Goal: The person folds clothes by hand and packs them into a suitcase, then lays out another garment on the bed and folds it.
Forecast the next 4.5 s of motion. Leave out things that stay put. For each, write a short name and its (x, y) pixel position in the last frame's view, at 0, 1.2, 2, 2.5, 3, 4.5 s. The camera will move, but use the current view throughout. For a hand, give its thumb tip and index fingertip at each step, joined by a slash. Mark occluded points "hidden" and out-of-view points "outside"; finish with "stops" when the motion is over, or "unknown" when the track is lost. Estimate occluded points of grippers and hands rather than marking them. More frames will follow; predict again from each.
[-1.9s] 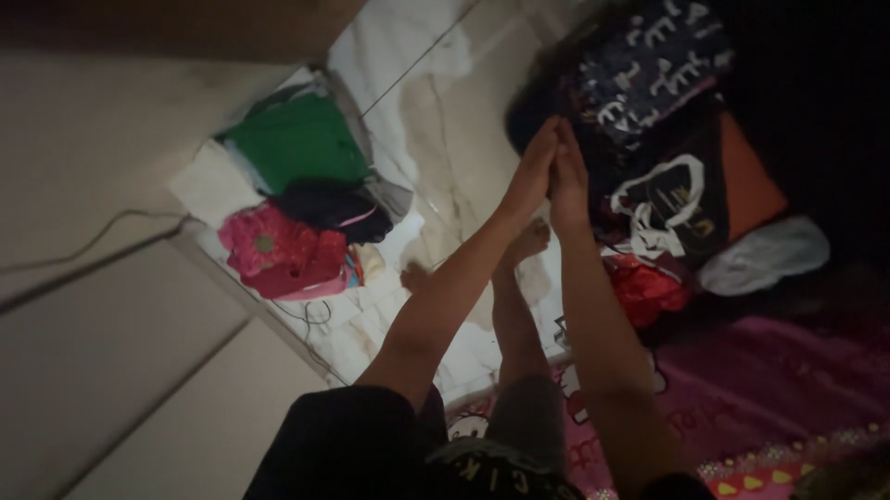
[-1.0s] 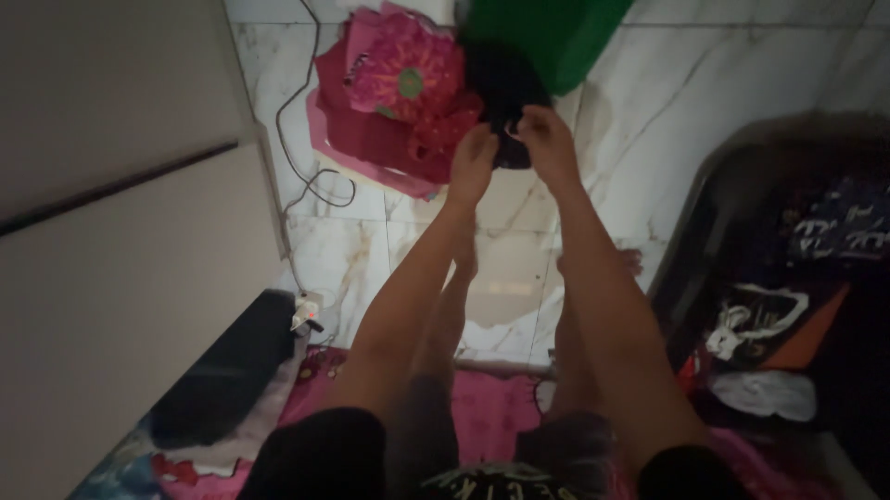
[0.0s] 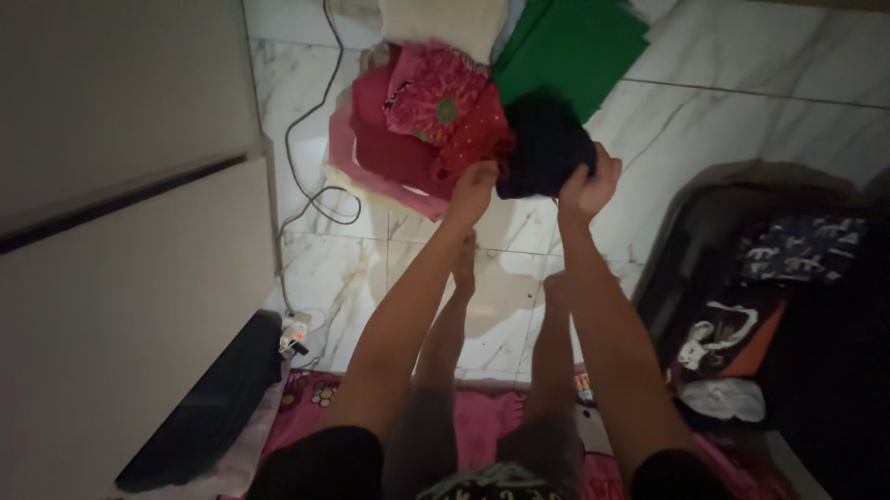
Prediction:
navy garment with pink ribbon: (545, 147) hidden outside hidden hidden hidden
left hand: (493, 174)/(495, 164) outside outside outside outside outside

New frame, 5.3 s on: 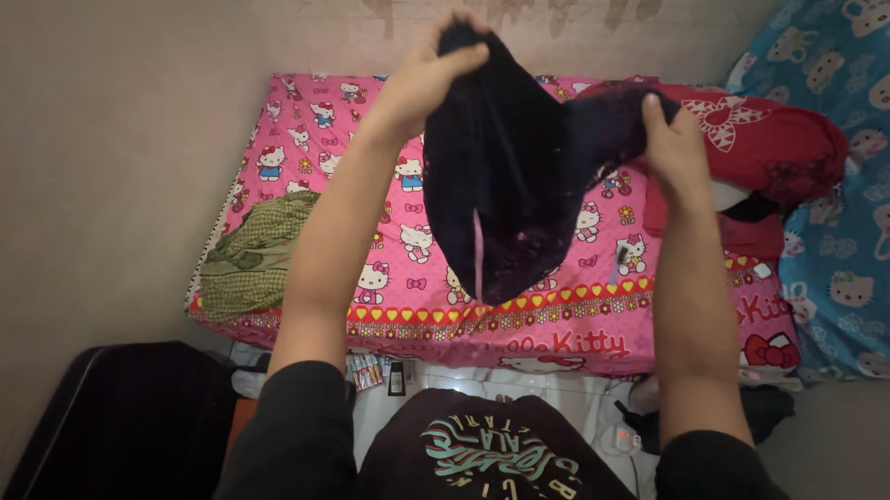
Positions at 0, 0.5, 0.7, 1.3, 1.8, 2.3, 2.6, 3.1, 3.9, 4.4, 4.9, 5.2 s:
navy garment with pink ribbon: (512, 167) (483, 155) (485, 161) (530, 168) (539, 141) (505, 195) (537, 182) (546, 171) (550, 201) (556, 185) (546, 134) (545, 113)
left hand: (484, 56)/(480, 25) (476, 3)/outside (468, 28)/(481, 11) (461, 171)/(448, 127) (500, 125)/(503, 100) (503, 127)/(517, 128) (466, 164)/(482, 182) (488, 138)/(500, 132) (502, 174)/(502, 150) (498, 137)/(497, 109) (501, 96)/(504, 73) (496, 125)/(501, 99)
right hand: (640, 109)/(636, 125) (531, 187)/(532, 153) (539, 143)/(565, 102) (604, 39)/(601, 22) (620, 64)/(617, 43) (544, 165)/(539, 147) (581, 123)/(569, 119) (599, 141)/(602, 123) (630, 192)/(643, 169) (634, 159)/(643, 137) (609, 111)/(610, 87) (601, 149)/(605, 123)

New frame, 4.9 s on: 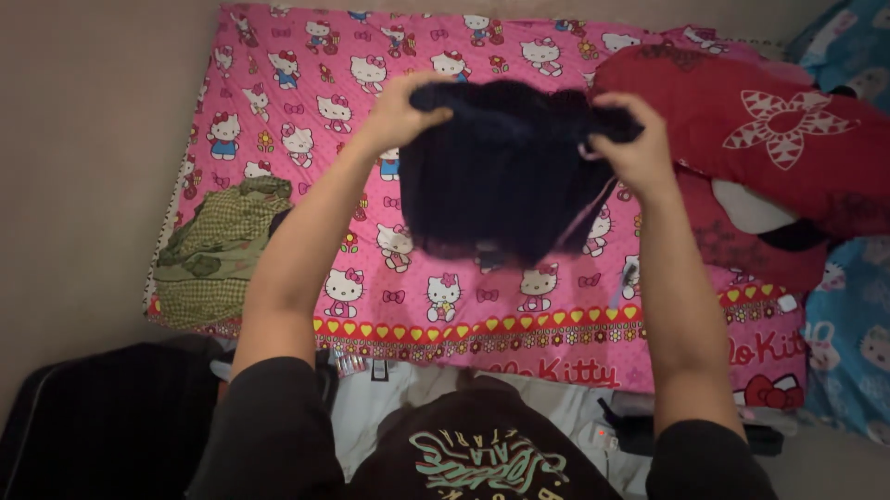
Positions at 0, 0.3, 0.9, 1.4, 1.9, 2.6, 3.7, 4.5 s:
navy garment with pink ribbon: (508, 169) (509, 138) (479, 259) (483, 261) (477, 242) (483, 238) (418, 236) (406, 224)
left hand: (449, 118)/(453, 85) (444, 155)/(448, 125) (423, 346)/(430, 333) (431, 313)/(429, 301) (442, 200)/(436, 196) (462, 251)/(460, 237) (431, 298)/(426, 290) (362, 270)/(353, 268)
right hand: (591, 141)/(595, 109) (580, 182)/(587, 153) (504, 357)/(503, 342) (517, 323)/(521, 304) (520, 218)/(531, 203) (567, 281)/(562, 287) (389, 253)/(390, 237) (399, 226)/(395, 209)

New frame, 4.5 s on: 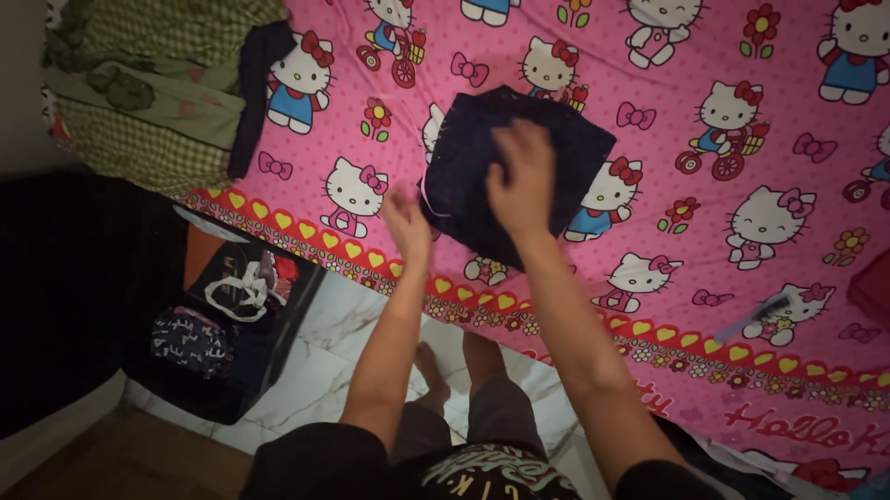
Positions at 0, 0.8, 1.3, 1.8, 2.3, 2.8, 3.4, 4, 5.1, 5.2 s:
navy garment with pink ribbon: (515, 169) (509, 205) (518, 206) (505, 207) (504, 221) (502, 235) (305, 333) outside outside outside
left hand: (415, 197)/(400, 187) (466, 205)/(448, 201) (493, 190)/(484, 190) (474, 228)/(441, 222) (475, 226)/(437, 203) (476, 222)/(478, 206) (288, 317)/(284, 294) outside outside outside
right hand: (499, 167)/(505, 136) (547, 212)/(556, 191) (542, 196)/(550, 181) (536, 236)/(541, 231) (540, 227)/(571, 207) (544, 216)/(525, 214) (379, 322)/(356, 289) outside outside/(167, 486) outside/(184, 474)

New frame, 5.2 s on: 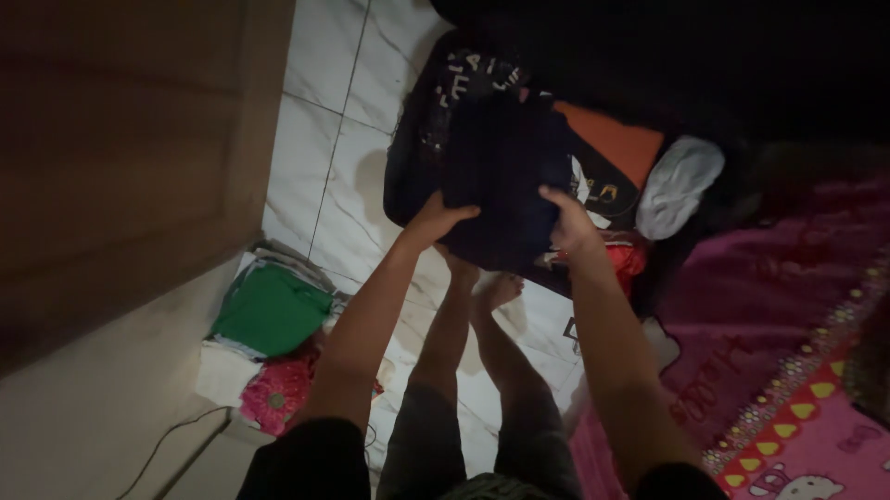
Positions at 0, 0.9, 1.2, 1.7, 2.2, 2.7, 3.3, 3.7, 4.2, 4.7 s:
navy garment with pink ribbon: (503, 181) (474, 153) (476, 150) (480, 151) outside stops
red polka-dot garment: (353, 364) (353, 364) (353, 364) (353, 364) (353, 364) (353, 364) (353, 364) (353, 364) (353, 364) (288, 403)
left hand: (479, 210)/(467, 187) (473, 170)/(436, 146) (491, 194)/(447, 159) (492, 190)/(450, 147) (469, 192)/(449, 172) (419, 268)/(411, 238) (321, 481)/(307, 464) (290, 498)/(278, 483) (310, 488)/(302, 473) (301, 477)/(297, 463)
right hand: (538, 195)/(536, 183) (475, 152)/(500, 119) (450, 165)/(471, 114) (454, 152)/(480, 103) (465, 173)/(482, 145) (431, 257)/(422, 226) (322, 457)/(313, 441) (273, 486)/(267, 472) (319, 445)/(309, 438) (318, 441)/(295, 423)

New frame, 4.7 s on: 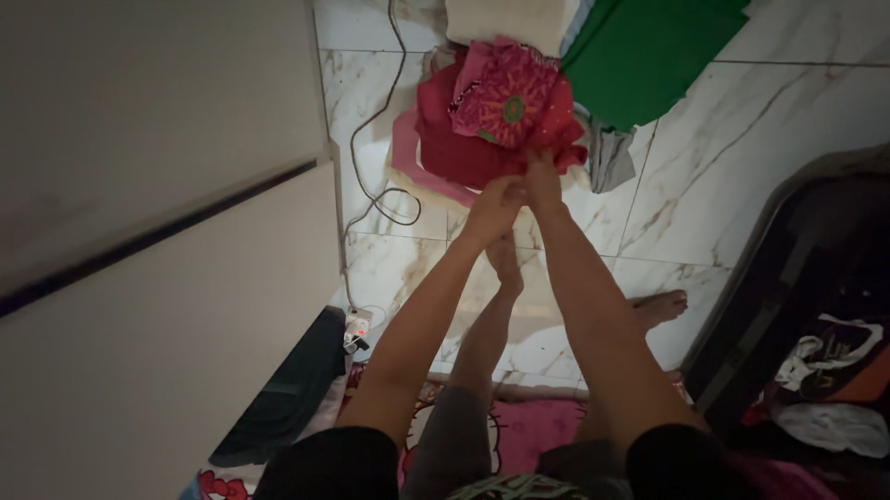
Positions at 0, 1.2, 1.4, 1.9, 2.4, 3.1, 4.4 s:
red polka-dot garment: (556, 125) (641, 213) (826, 195) hidden hidden hidden outside
left hand: (522, 194)/(520, 179) (663, 255)/(703, 206) (756, 392)/(802, 336) unknown
right hand: (513, 186)/(526, 147) (871, 317)/(790, 295) unknown

